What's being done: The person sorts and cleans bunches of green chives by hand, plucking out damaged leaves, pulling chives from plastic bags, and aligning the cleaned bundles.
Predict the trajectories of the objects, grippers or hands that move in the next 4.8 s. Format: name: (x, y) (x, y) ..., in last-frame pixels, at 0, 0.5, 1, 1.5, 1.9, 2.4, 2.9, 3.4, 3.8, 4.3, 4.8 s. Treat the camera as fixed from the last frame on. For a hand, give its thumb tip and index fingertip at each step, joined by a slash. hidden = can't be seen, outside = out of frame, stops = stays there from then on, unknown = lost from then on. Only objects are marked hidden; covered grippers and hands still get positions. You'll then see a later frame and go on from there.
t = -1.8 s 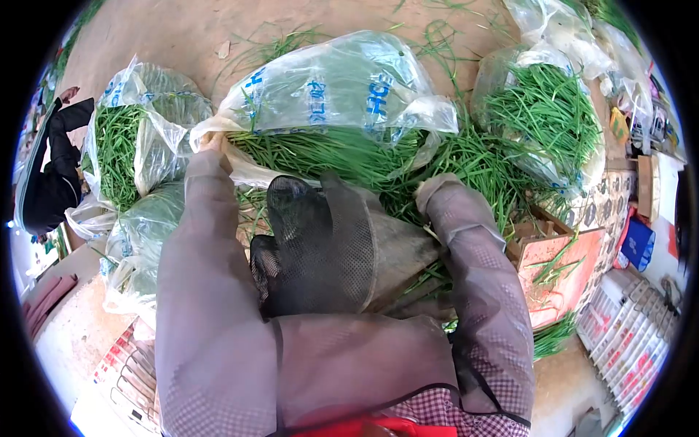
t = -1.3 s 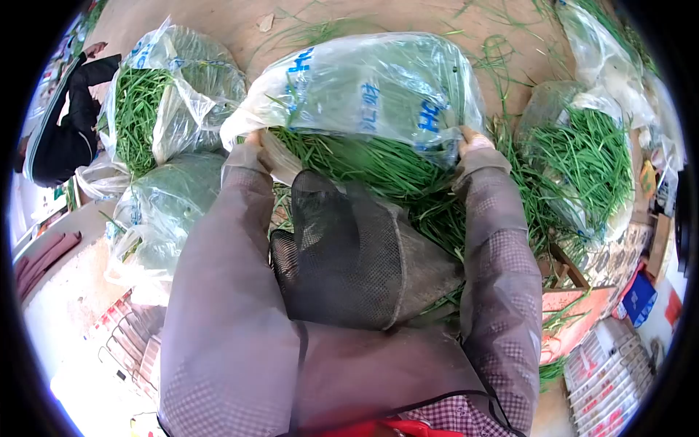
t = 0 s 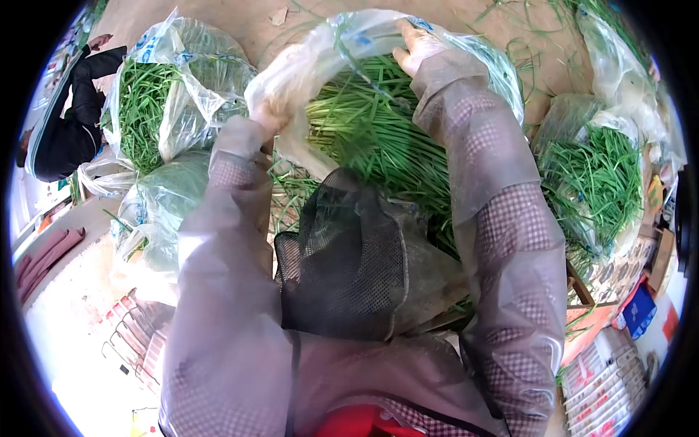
clear plastic bag of chives with blue print: (377, 96) (381, 98) (385, 94) (375, 88) (378, 95) (393, 118) (401, 104) stops
bunch of green chives: hidden hidden hidden (359, 107) (361, 124) (380, 157) (377, 154) (375, 139) (377, 150) (439, 189) (455, 193)
left hand: (284, 118)/(278, 105) (289, 59)/(284, 58) (301, 46)/(297, 44) (284, 49)/(281, 44) (279, 61)/(280, 57) (281, 81)/(284, 84) (322, 130)/(304, 96) (332, 192)/(322, 121) (303, 182)/(309, 141) (376, 244)/(368, 224) (426, 253)/(430, 228)
right hand: (396, 49)/(398, 25) (345, 95)/(350, 84) (321, 80)/(320, 90) (358, 78)/(362, 58) (357, 99)/(352, 67) (380, 181)/(357, 144) (383, 178)/(360, 140) (367, 184)/(351, 141) (356, 175)/(358, 177) (417, 165)/(386, 154) (442, 189)/(417, 179)

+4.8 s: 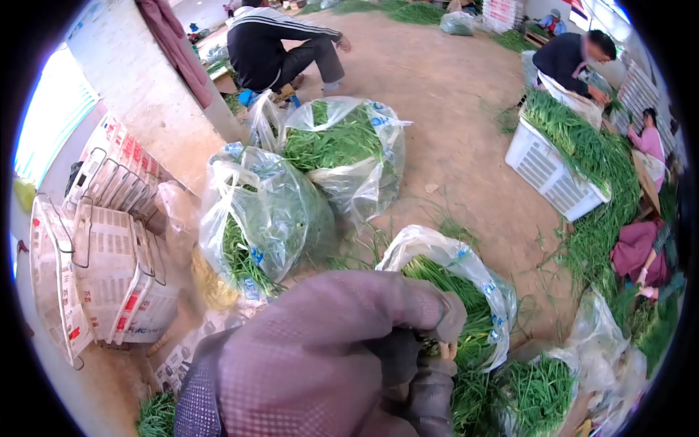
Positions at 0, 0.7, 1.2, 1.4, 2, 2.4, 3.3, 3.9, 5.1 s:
bunch of green chives: (467, 333) (462, 332) (476, 343) (502, 366) (495, 416) (501, 349) outside hidden hidden
left hand: (445, 346)/(447, 342) (418, 316)/(415, 317) (451, 341)/(452, 344) (483, 372)/(479, 371) (393, 429)/(425, 427) outside/(469, 422) outside unknown
right hand: (458, 332)/(448, 323) (457, 341)/(448, 329) (464, 345)/(458, 337) (488, 371)/(478, 365) (423, 433)/(448, 423) (417, 425)/outside outside outside unknown

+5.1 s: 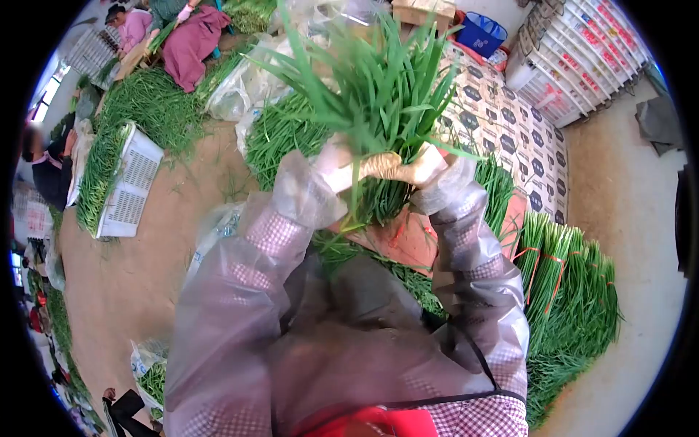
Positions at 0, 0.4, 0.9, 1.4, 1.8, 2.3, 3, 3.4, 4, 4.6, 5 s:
bunch of green chives: (380, 126) (376, 219) (274, 376) (221, 379) (217, 349) (218, 338) (233, 321) (238, 339) (226, 364) (222, 387) (213, 389)
left hand: (382, 158)/(386, 132) (377, 273)/(371, 217) (271, 408)/(256, 390) (204, 373)/(198, 361) (174, 332)/(177, 329) (177, 327)/(179, 328) (181, 320)/(179, 314) (174, 336)/(180, 341) (164, 362)/(160, 359) (168, 387)/(165, 385) (163, 390)/(160, 388)
right hand: (378, 173)/(370, 139) (367, 253)/(378, 210) (264, 364)/(246, 334) (279, 361)/(259, 330) (307, 353)/(291, 316) (313, 354)/(291, 317) (341, 292)/(337, 287) (303, 335)/(293, 320) (322, 322)/(317, 326) (286, 349)/(283, 354) (296, 368)/(297, 361)

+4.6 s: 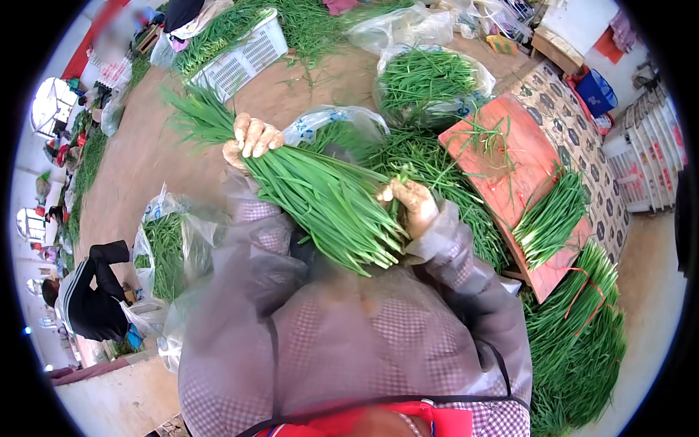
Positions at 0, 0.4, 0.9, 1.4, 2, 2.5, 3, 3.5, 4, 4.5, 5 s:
bunch of green chives: (300, 184) (290, 178) (286, 177) (291, 177) (308, 180) (305, 172) (315, 154) (315, 156) (311, 152) (316, 156) (324, 165)
left hand: (237, 146)/(237, 141) (230, 144)/(230, 138) (209, 154)/(210, 148) (209, 149)/(212, 142) (227, 138)/(228, 131) (234, 136)/(238, 133) (254, 137)/(255, 140) (256, 141)/(257, 143) (254, 139)/(256, 139) (266, 137)/(268, 138) (265, 136)/(268, 137)
right hand: (395, 184)/(386, 190) (405, 196)/(404, 196) (440, 203)/(435, 204) (391, 224)/(378, 216) (375, 145)/(366, 139) (445, 169)/(440, 151) (399, 174)/(390, 165) (422, 176)/(410, 175) (365, 176)/(370, 171) (377, 202)/(383, 207) (384, 220)/(390, 219)

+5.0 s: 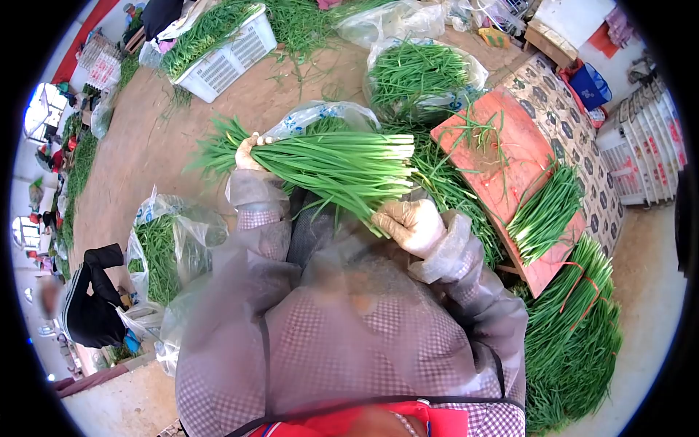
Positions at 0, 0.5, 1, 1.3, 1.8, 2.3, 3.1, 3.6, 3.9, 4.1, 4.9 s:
bunch of green chives: (315, 164) (304, 162) (300, 160) (299, 161) (299, 162) (300, 157) (296, 157) (296, 158) (293, 153) (292, 158) (281, 166)
left hand: (253, 136)/(256, 137) (244, 143)/(246, 146) (241, 145)/(242, 147) (240, 143)/(242, 142) (239, 141)/(241, 141) (241, 147)/(242, 148) (240, 149)/(242, 149) (239, 155)/(241, 154) (243, 148)/(245, 147) (240, 149)/(241, 149) (207, 156)/(208, 152)
right hand: (377, 222)/(383, 220) (467, 214)/(469, 216) (388, 164)/(388, 159) (378, 178)/(370, 166) (366, 171)/(367, 174) (421, 184)/(421, 167) (433, 221)/(441, 210) (426, 149)/(417, 154) (332, 179)/(341, 167) (349, 203)/(348, 203) (406, 202)/(402, 206)

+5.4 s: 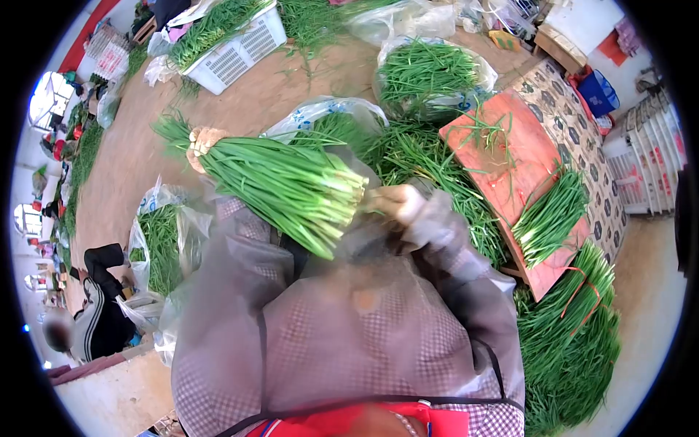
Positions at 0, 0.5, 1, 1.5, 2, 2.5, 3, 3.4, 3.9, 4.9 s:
bunch of green chives: (273, 180) (270, 186) (265, 186) (264, 185) (276, 174) (287, 165) (291, 158) (293, 155) stops
left hand: (197, 147)/(196, 142) (188, 149)/(188, 144) (182, 151)/(183, 145) (179, 154)/(182, 147) (198, 137)/(200, 130) (208, 127)/(210, 118) (217, 133)/(221, 125) (223, 132)/(226, 130) (221, 134)/(224, 128) (232, 129)/(234, 131)
right hand: (375, 203)/(369, 197) (348, 197)/(343, 185) (375, 203)/(371, 197) (410, 192)/(409, 155) (389, 184)/(390, 182) (395, 182)/(389, 183) (363, 186)/(356, 164) (358, 177)/(353, 162) (348, 163)/(351, 146) (398, 177)/(397, 180)

